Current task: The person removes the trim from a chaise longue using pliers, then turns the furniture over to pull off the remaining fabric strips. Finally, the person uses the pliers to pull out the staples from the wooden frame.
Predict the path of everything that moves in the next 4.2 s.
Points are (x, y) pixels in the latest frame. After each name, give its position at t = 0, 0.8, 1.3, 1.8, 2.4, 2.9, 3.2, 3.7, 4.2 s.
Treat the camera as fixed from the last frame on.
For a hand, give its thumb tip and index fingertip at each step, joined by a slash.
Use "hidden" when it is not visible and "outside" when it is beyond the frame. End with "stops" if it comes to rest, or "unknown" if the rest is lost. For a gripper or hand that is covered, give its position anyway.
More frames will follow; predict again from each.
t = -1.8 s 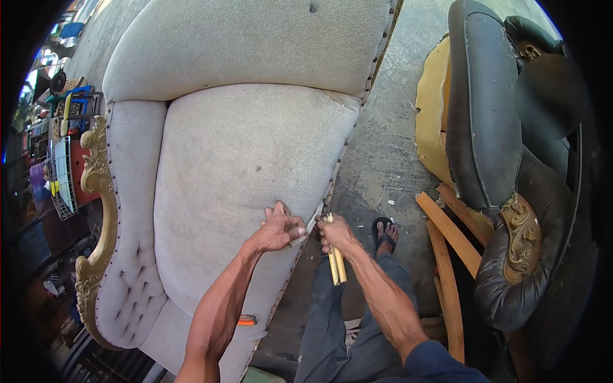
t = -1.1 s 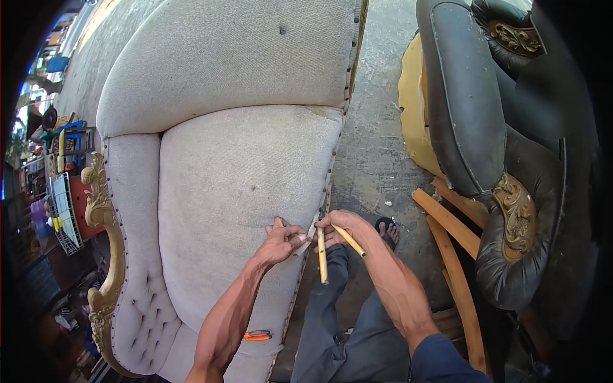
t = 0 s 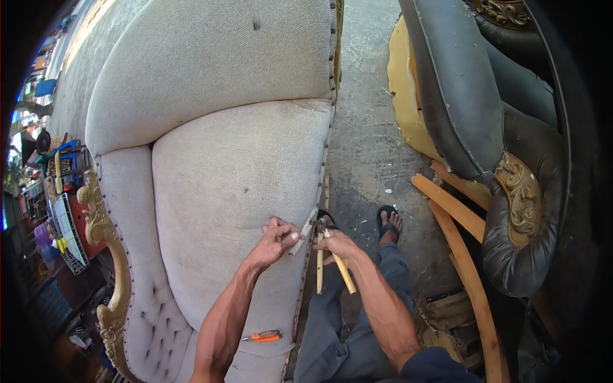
yellow-handled pliers: (327, 251) (328, 241) (327, 246) (334, 242) (325, 242) (336, 245) (337, 231) (331, 232) (331, 225)
studded fabric trim strip: (306, 232) (306, 228) (305, 231) (304, 226) (306, 226) (316, 229) (325, 221) (320, 229) (322, 226)
left hand: (301, 234)/(300, 238) (298, 236)/(298, 237) (298, 234)/(297, 237) (296, 230)/(296, 237) (296, 231)/(297, 236) (308, 240)/(311, 245) (322, 231)/(325, 238) (316, 243)/(316, 249) (319, 237)/(321, 242)
right hand: (317, 243)/(312, 238) (310, 218)/(314, 227) (312, 227)/(309, 227) (329, 245)/(325, 236) (311, 224)/(311, 231) (325, 229)/(323, 231) (327, 225)/(325, 224) (323, 218)/(326, 218) (320, 215)/(318, 212)

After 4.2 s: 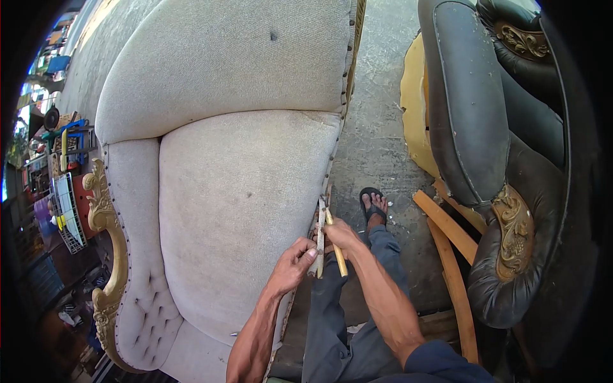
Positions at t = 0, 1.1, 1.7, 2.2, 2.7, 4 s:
yellow-handled pliers: (329, 236) (344, 221) (332, 221) (350, 214) (338, 206) (346, 180)
studded fabric trim strip: (319, 237) (324, 227) (325, 230) (323, 224) (326, 222) (337, 218)
left hand: (316, 248)/(317, 252) (316, 247)/(319, 253) (320, 258)/(320, 265) (315, 256)/(316, 262) (317, 258)/(318, 263) (325, 274)/(328, 280)
right hand: (319, 225)/(317, 221) (330, 203)/(327, 207) (325, 204)/(328, 197) (335, 204)/(337, 207) (328, 193)/(329, 198) (340, 163)/(343, 156)

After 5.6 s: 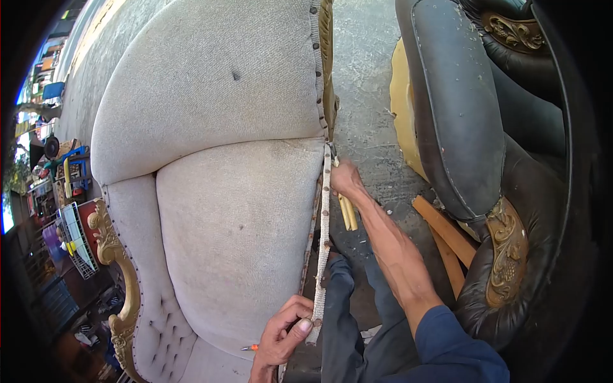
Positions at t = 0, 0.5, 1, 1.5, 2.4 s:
studded fabric trim strip: (325, 239) (329, 241) (329, 238) (325, 242) (314, 212)
left hand: (310, 320)/(315, 322) (320, 321)/(326, 323) (315, 322)/(321, 321) (309, 329)/(315, 329) (235, 306)/(221, 305)
right hand: (330, 163)/(331, 169) (329, 164)/(334, 157) (330, 164)/(331, 170) (330, 168)/(336, 160) (333, 178)/(339, 174)

